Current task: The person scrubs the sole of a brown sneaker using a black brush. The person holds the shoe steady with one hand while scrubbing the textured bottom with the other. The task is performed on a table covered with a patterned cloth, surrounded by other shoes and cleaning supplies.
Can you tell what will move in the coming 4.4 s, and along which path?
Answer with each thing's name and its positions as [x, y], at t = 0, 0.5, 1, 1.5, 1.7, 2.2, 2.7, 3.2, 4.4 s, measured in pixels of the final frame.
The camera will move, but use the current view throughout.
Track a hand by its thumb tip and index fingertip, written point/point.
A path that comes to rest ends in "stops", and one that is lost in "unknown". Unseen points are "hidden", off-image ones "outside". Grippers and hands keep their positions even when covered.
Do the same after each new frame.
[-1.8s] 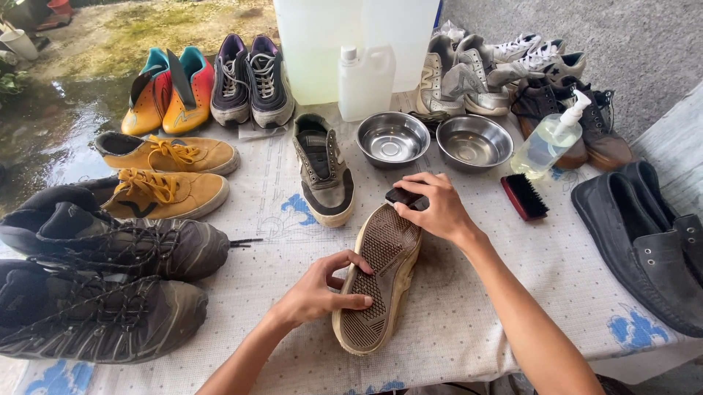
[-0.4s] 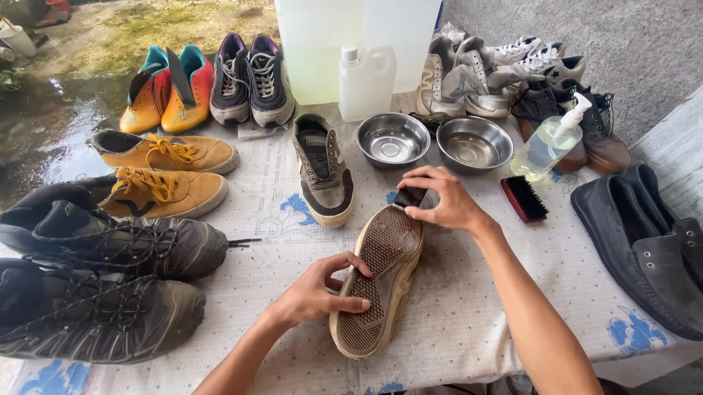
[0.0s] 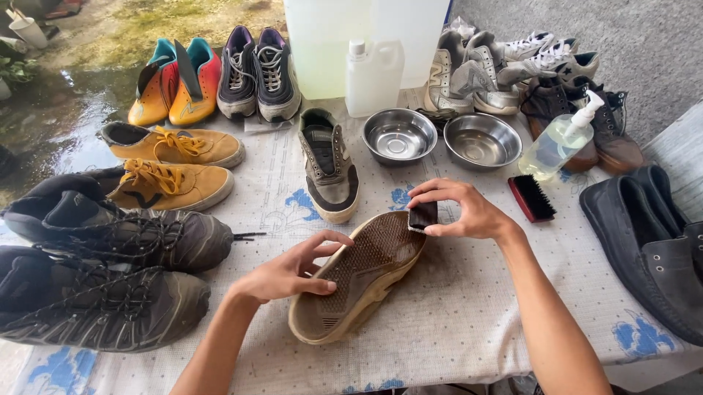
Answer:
small black scrubbing brush: [423, 215] [424, 211] [419, 241] [423, 223] [423, 230] [406, 242] [414, 223] [408, 225] [393, 232]
left hand: [333, 291]/[348, 248] [351, 323]/[329, 279] [341, 307]/[329, 280] [341, 301]/[328, 277] [341, 302]/[327, 276] [342, 303]/[327, 277] [343, 305]/[329, 277] stops
right hand: [425, 234]/[409, 206] [423, 228]/[413, 201] [419, 269]/[408, 236] [415, 247]/[413, 216] [417, 261]/[411, 228] [400, 269]/[393, 235] [408, 251]/[402, 219] [403, 249]/[394, 219] [384, 255]/[375, 223]

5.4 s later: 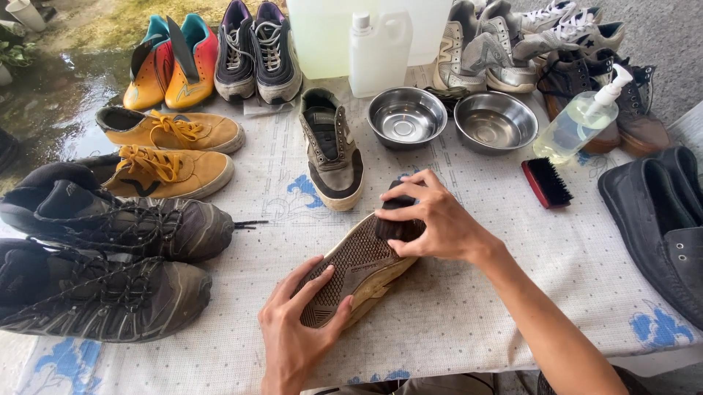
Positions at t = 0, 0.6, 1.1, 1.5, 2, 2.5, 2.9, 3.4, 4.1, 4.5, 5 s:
small black scrubbing brush: [399, 216] [400, 219] [397, 209] [403, 219] [403, 218] [407, 225] [410, 215] [409, 218] [411, 218] [422, 209] [433, 213]
right hand: [392, 245]/[378, 217] [395, 249]/[378, 222] [387, 234]/[379, 202] [397, 247]/[381, 215] [396, 242]/[386, 213] [403, 255]/[385, 225] [401, 238]/[393, 204] [406, 245]/[390, 217] [409, 245]/[392, 217] [419, 236]/[405, 207] [437, 242]/[417, 219]

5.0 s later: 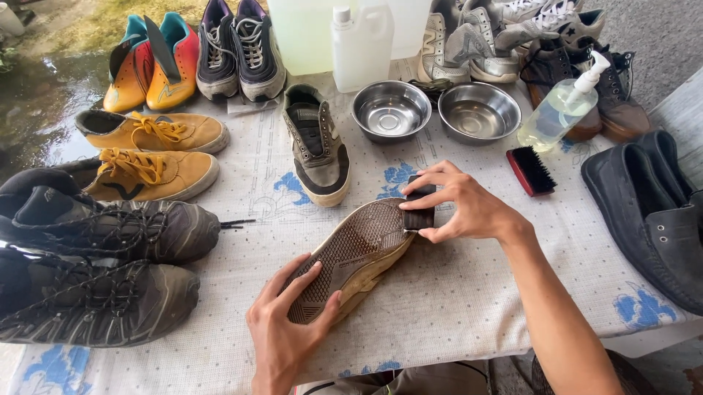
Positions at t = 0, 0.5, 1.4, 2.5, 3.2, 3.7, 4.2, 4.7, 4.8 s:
right hand: [423, 234]/[403, 211] [422, 237]/[401, 210] [428, 230]/[410, 204] [411, 227]/[397, 201] [412, 223]/[401, 198] [408, 226]/[397, 198] [419, 232]/[400, 208] [412, 232]/[396, 208] [414, 233]/[396, 207]

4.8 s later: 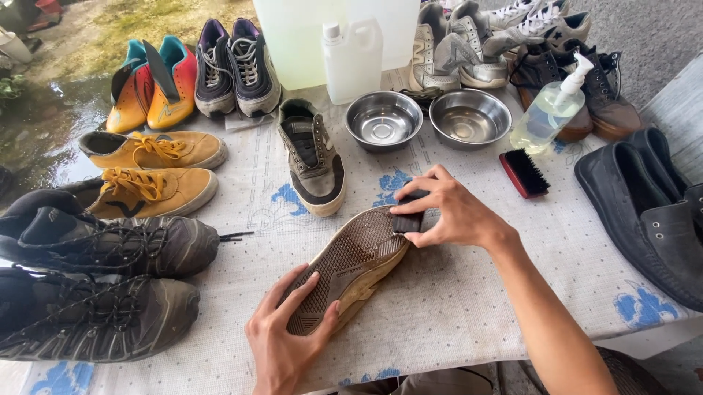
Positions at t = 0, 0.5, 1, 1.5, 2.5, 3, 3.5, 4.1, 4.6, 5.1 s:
small black scrubbing brush: [409, 212] [418, 205] [418, 194] [402, 198] [392, 196] [374, 209] [381, 203] [370, 207] [369, 216] [374, 231]
right hand: [408, 238]/[390, 214] [422, 235]/[402, 210] [415, 218]/[403, 192] [395, 221]/[387, 194] [376, 207]/[383, 181] [358, 221]/[363, 197] [366, 215]/[370, 190] [357, 216]/[362, 193] [352, 230]/[359, 202] [360, 251]/[360, 215]

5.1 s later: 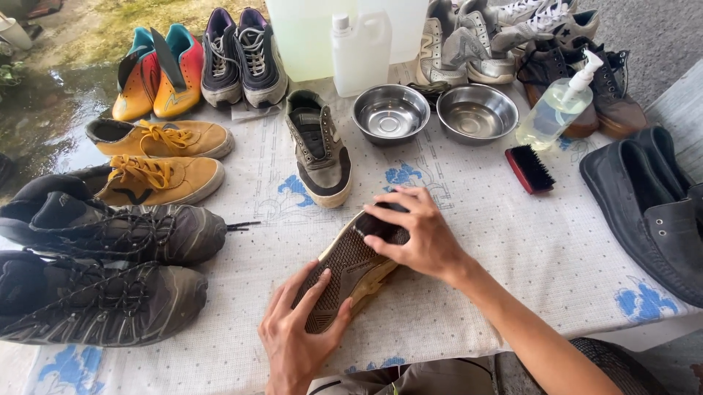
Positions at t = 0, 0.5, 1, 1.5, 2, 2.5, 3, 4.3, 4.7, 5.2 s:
small black scrubbing brush: [381, 223] [385, 234] [401, 234] [416, 224] [414, 234] [412, 241] [411, 243] [415, 239] [413, 246] [417, 232]
right hand: [367, 243]/[367, 207] [369, 257]/[370, 223] [383, 255]/[386, 221] [401, 245]/[405, 212] [396, 260]/[401, 225] [395, 266]/[400, 231] [392, 267]/[399, 230] [398, 263]/[405, 227] [396, 273]/[402, 236] [398, 256]/[406, 221]

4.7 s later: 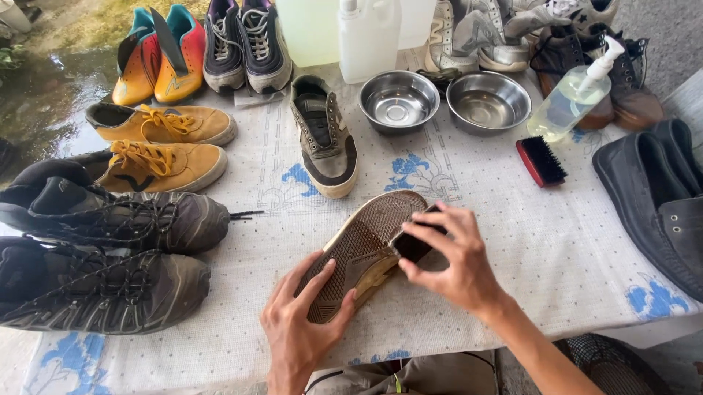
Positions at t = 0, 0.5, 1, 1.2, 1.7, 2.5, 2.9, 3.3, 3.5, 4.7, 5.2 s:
small black scrubbing brush: [418, 237] [423, 223] [429, 222] [422, 231] [427, 220] [414, 235] [432, 214] [423, 224] [426, 217] [435, 200] [434, 206]
right hand: [401, 264]/[407, 227] [404, 247]/[412, 211] [409, 243]/[417, 209] [404, 256]/[412, 219] [416, 253]/[416, 216] [399, 264]/[398, 227] [418, 242]/[420, 206] [416, 261]/[409, 224] [417, 249]/[412, 215] [428, 231]/[423, 199] [430, 241]/[424, 209]

